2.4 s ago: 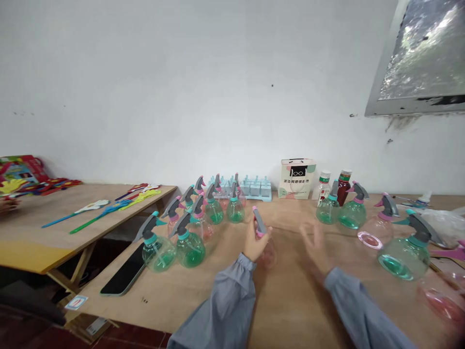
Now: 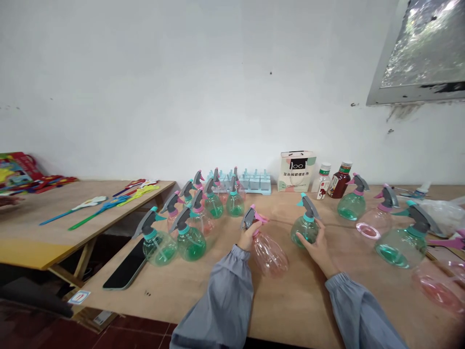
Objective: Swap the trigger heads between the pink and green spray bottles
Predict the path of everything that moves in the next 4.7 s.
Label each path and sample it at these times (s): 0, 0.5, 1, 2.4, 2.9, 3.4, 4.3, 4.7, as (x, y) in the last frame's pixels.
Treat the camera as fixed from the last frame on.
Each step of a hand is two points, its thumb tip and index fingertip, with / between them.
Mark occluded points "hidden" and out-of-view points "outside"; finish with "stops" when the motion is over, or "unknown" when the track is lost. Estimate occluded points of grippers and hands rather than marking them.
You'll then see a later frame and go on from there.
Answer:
pink spray bottle: (267, 248) (262, 242) (224, 220) (230, 218) stops
green spray bottle with teal collar: (305, 228) (305, 228) (304, 228) (279, 242) (272, 244) (269, 245) stops
pink spray bottle: (439, 283) (439, 283) (439, 283) (439, 283) (369, 262) (330, 250) (299, 220) (299, 219)
left hand: (262, 219)/(261, 220) (262, 219)/(258, 217) (232, 207)/(226, 205) (284, 224)/(273, 207) (275, 224)/(274, 212) (265, 217)/(268, 214) (260, 210)/(259, 216) (259, 210)/(259, 216)
right hand: (298, 233)/(313, 219) (298, 232)/(313, 219) (297, 233)/(313, 219) (294, 256)/(303, 231) unknown

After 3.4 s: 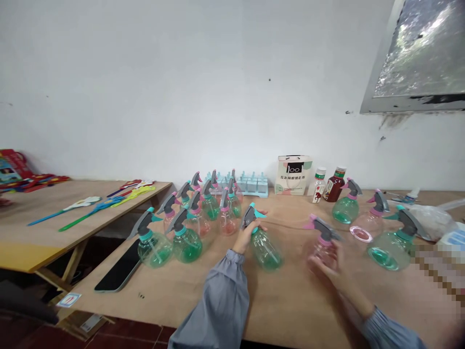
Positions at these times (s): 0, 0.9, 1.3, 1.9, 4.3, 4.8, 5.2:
green spray bottle with teal collar: (264, 246) (261, 245) (262, 245) (253, 248) (218, 240) stops
pink spray bottle: (324, 252) (295, 222) (294, 221) (294, 222) (271, 250) (270, 245) (270, 245)
green spray bottle with teal collar: (393, 247) (393, 247) (393, 247) (393, 247) (309, 228) (303, 229) (303, 229)
left hand: (261, 219)/(264, 217) (256, 212)/(256, 218) (255, 212)/(255, 218) (260, 219)/(259, 220) (264, 224)/(263, 226) (260, 222)/(260, 222) (261, 224)/(261, 223)
right hand: (313, 257)/(327, 241) (286, 228)/(299, 215) (287, 229)/(299, 216) (287, 229)/(299, 216) (300, 229)/(316, 220) (295, 230)/(311, 219) (295, 231)/(310, 220)

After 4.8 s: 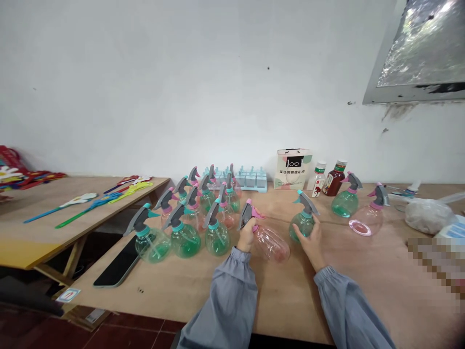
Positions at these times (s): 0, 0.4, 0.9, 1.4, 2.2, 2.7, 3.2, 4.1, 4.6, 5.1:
pink spray bottle: (269, 240) (269, 240) (261, 237) (258, 227) (253, 181) stops
green spray bottle with teal collar: (303, 224) (303, 224) (303, 224) (302, 224) (299, 228) (282, 223) (265, 238) (272, 246) stops
pink spray bottle: (367, 217) (367, 217) (367, 217) (367, 217) (367, 217) (367, 217) (367, 217) (348, 224) (313, 217) (311, 216)
left hand: (259, 217)/(259, 217) (261, 219)/(260, 218) (264, 217)/(263, 208) (263, 235)/(249, 221) (257, 191)/(242, 183) (287, 220)/(275, 201) (271, 227)/(271, 212) (275, 226)/(276, 216) stops
right hand: (295, 225)/(311, 214) (295, 226)/(310, 215) (295, 225)/(310, 214) (295, 226)/(309, 214) (291, 232)/(304, 221) (276, 234)/(287, 220) (370, 226)/(391, 226) (334, 223)/(360, 219) (299, 220)/(322, 211) (297, 223)/(319, 213)

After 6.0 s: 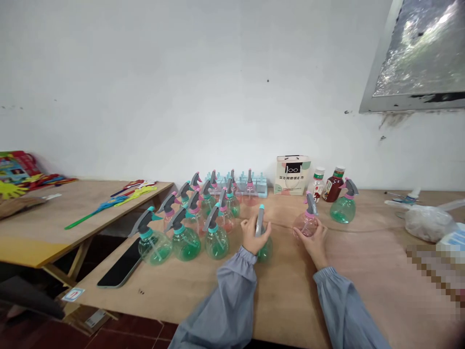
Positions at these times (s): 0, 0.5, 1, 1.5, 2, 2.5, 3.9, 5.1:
green spray bottle with teal collar: (262, 240) (256, 220) (247, 203) stops
pink spray bottle: (307, 223) (307, 222) (304, 224) (272, 238) (262, 242) hidden (269, 250) (245, 223)
green spray bottle with pink collar: (344, 207) (344, 207) (344, 207) (344, 207) (339, 208) (307, 234) (304, 236) hidden
left hand: (268, 223)/(264, 213) (258, 214)/(252, 205) (254, 198)/(245, 193) (280, 224)/(272, 209) (267, 217)/(267, 217) unknown
right hand: (296, 227)/(315, 217) (296, 227)/(315, 218) (296, 228)/(311, 218) (296, 234)/(303, 219) (332, 198)/(345, 199) (302, 230)/(312, 224) (299, 233)/(308, 227) unknown

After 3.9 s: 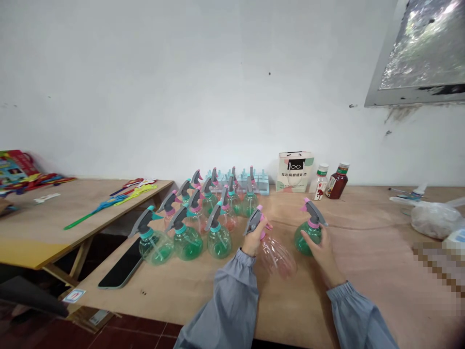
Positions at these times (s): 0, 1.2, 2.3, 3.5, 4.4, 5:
pink spray bottle: (274, 250) (248, 222) (253, 221) (257, 223) (258, 226) (259, 226)
green spray bottle with pink collar: (309, 235) hidden (301, 247) (293, 249) (341, 240) (354, 225)
left hand: (267, 216)/(269, 224) (253, 221)/(248, 216) (262, 227)/(247, 213) (263, 232)/(250, 215) (264, 234)/(253, 216) (265, 235)/(254, 217)

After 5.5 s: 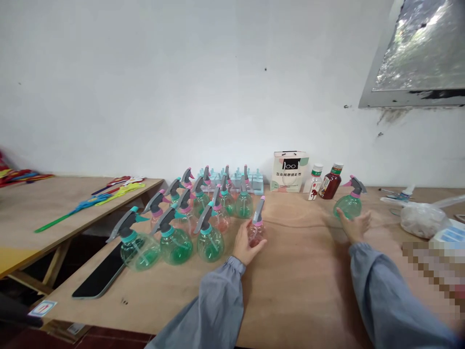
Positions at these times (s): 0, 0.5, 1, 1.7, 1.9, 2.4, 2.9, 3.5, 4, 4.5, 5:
green spray bottle with teal collar: (243, 203) (243, 203) (247, 202) (254, 222) stops
pink spray bottle: (256, 230) (274, 248) (298, 257) (294, 261) (295, 266) (293, 262) (293, 268) (310, 246) (335, 240) (355, 234) (374, 229)
left hand: (264, 241)/(253, 220) (283, 257)/(267, 231) (254, 204)/(244, 192) (260, 229)/(249, 212) stops
right hand: (337, 208)/(364, 209) (272, 233)/(278, 211) (301, 224)/(289, 217) (299, 221)/(287, 223) (301, 222)/(289, 228) (302, 220)/(292, 225) (297, 223)/(288, 224) (320, 218)/(313, 214) unknown

